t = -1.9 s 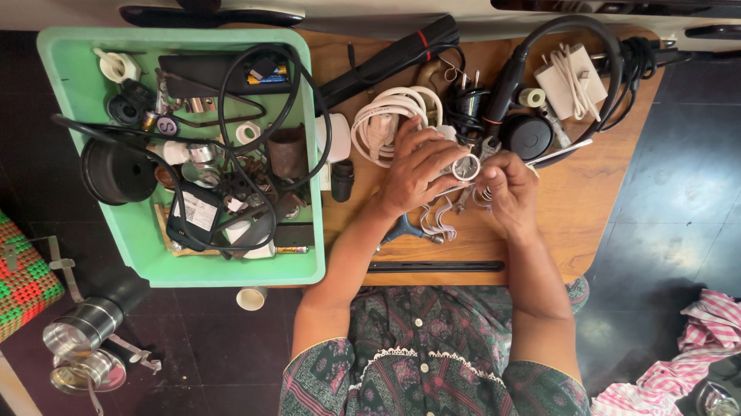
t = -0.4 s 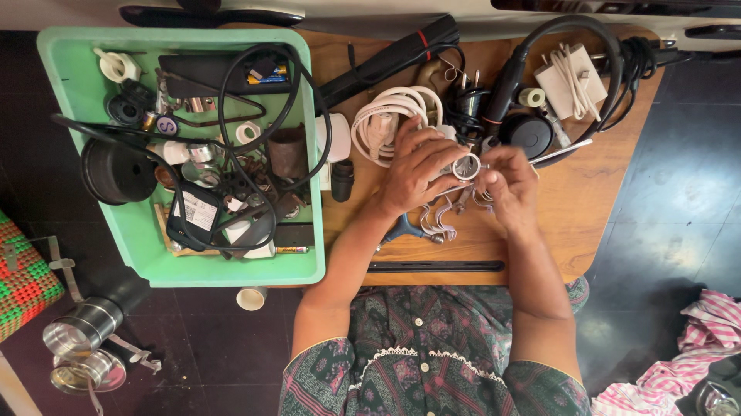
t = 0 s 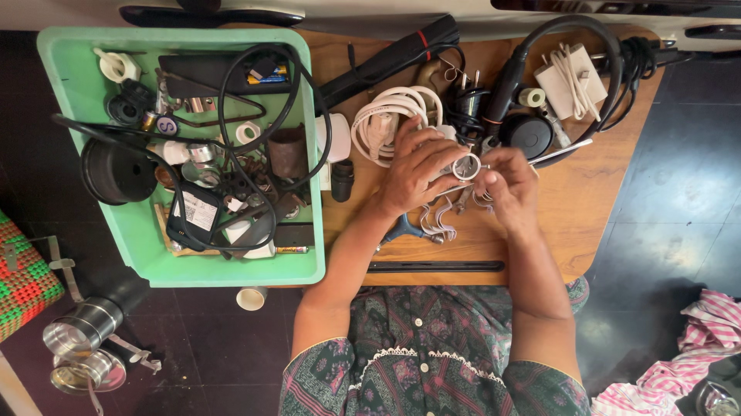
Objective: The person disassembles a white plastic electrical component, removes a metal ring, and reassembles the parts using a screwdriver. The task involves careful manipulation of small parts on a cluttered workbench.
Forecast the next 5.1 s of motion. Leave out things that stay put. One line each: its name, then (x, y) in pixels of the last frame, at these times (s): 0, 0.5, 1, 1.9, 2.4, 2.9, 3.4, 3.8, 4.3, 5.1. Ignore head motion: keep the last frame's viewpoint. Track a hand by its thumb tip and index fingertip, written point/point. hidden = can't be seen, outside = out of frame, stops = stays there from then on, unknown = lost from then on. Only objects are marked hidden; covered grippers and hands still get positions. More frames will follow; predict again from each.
right hand: (488, 173)/(488, 162) (493, 174)/(478, 165) (484, 169)/(479, 171) (487, 172)/(486, 164) (490, 172)/(495, 162) (468, 177)/(475, 166) (482, 170)/(481, 167) (476, 180)/(487, 174) stops

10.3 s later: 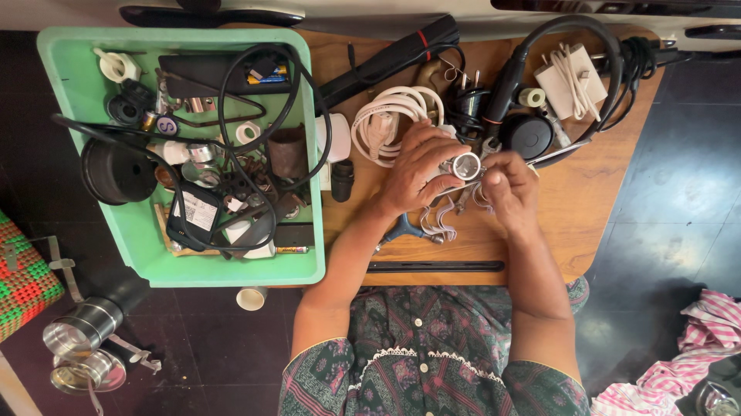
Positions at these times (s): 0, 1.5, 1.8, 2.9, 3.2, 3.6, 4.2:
white plastic ring with screw: (467, 165) (467, 166) (467, 165) (466, 167) (467, 165) (470, 168) (505, 158)
right hand: (489, 174)/(487, 166) (486, 177)/(485, 166) (487, 172)/(489, 166) (491, 166)/(484, 166) (486, 169)/(484, 162) (482, 183)/(487, 158) (506, 139)/(528, 139)

